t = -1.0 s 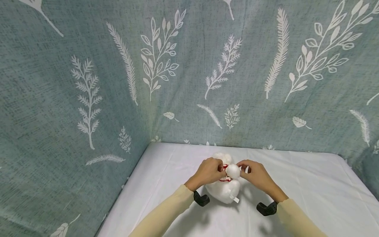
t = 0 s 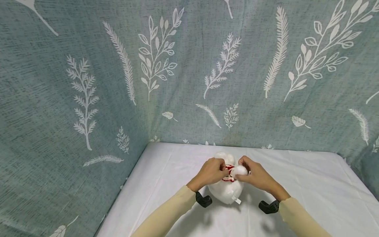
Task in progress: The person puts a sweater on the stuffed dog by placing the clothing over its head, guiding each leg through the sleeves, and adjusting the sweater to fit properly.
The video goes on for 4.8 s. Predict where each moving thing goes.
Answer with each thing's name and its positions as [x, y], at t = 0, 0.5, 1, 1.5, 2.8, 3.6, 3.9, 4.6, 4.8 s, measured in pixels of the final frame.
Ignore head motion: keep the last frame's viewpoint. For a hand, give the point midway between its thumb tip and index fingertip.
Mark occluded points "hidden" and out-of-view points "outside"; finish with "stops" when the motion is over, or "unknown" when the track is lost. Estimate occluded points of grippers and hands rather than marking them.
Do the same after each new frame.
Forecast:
left hand: [220, 171] [219, 170] [222, 171] [218, 173] [219, 173] [226, 178] [226, 184] [224, 179] [221, 178]
right hand: [232, 172] [231, 168] [233, 166] [233, 170] [238, 191] [227, 175] [226, 176] [228, 173] [228, 173]

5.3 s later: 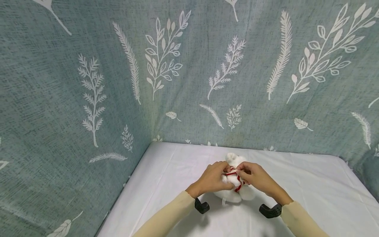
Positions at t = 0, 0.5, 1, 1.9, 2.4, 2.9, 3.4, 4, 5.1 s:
red and white striped sweater: [235, 175] [235, 176] [234, 177] [234, 178] [236, 181] [237, 184] stops
left hand: [225, 179] [224, 172] [221, 168] [221, 170] [226, 171] [226, 178] stops
right hand: [230, 172] [232, 173] [230, 178] [231, 184] [230, 171] [225, 163] [234, 168] [230, 172] [231, 166]

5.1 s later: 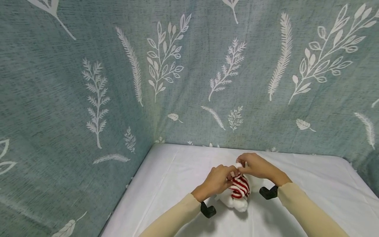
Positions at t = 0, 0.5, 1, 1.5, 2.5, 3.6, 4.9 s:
white stuffed dog: [236, 188] [237, 190] [237, 189] [235, 187] [235, 185] [235, 172] [237, 179]
red and white striped sweater: [239, 186] [241, 189] [240, 186] [239, 186] [236, 177] [237, 186] [238, 193]
left hand: [229, 179] [233, 183] [229, 177] [230, 170] [221, 177] [217, 183] [218, 180]
right hand: [232, 166] [228, 168] [227, 167] [233, 170] [240, 177] [242, 181] [242, 186]

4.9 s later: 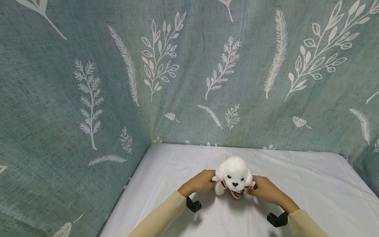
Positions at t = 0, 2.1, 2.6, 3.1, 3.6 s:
white stuffed dog: [235, 178] [236, 187] [236, 190] [237, 190] hidden
red and white striped sweater: [236, 192] [238, 203] [238, 207] [239, 207] hidden
right hand: [239, 185] [236, 176] [236, 179] [237, 176] unknown

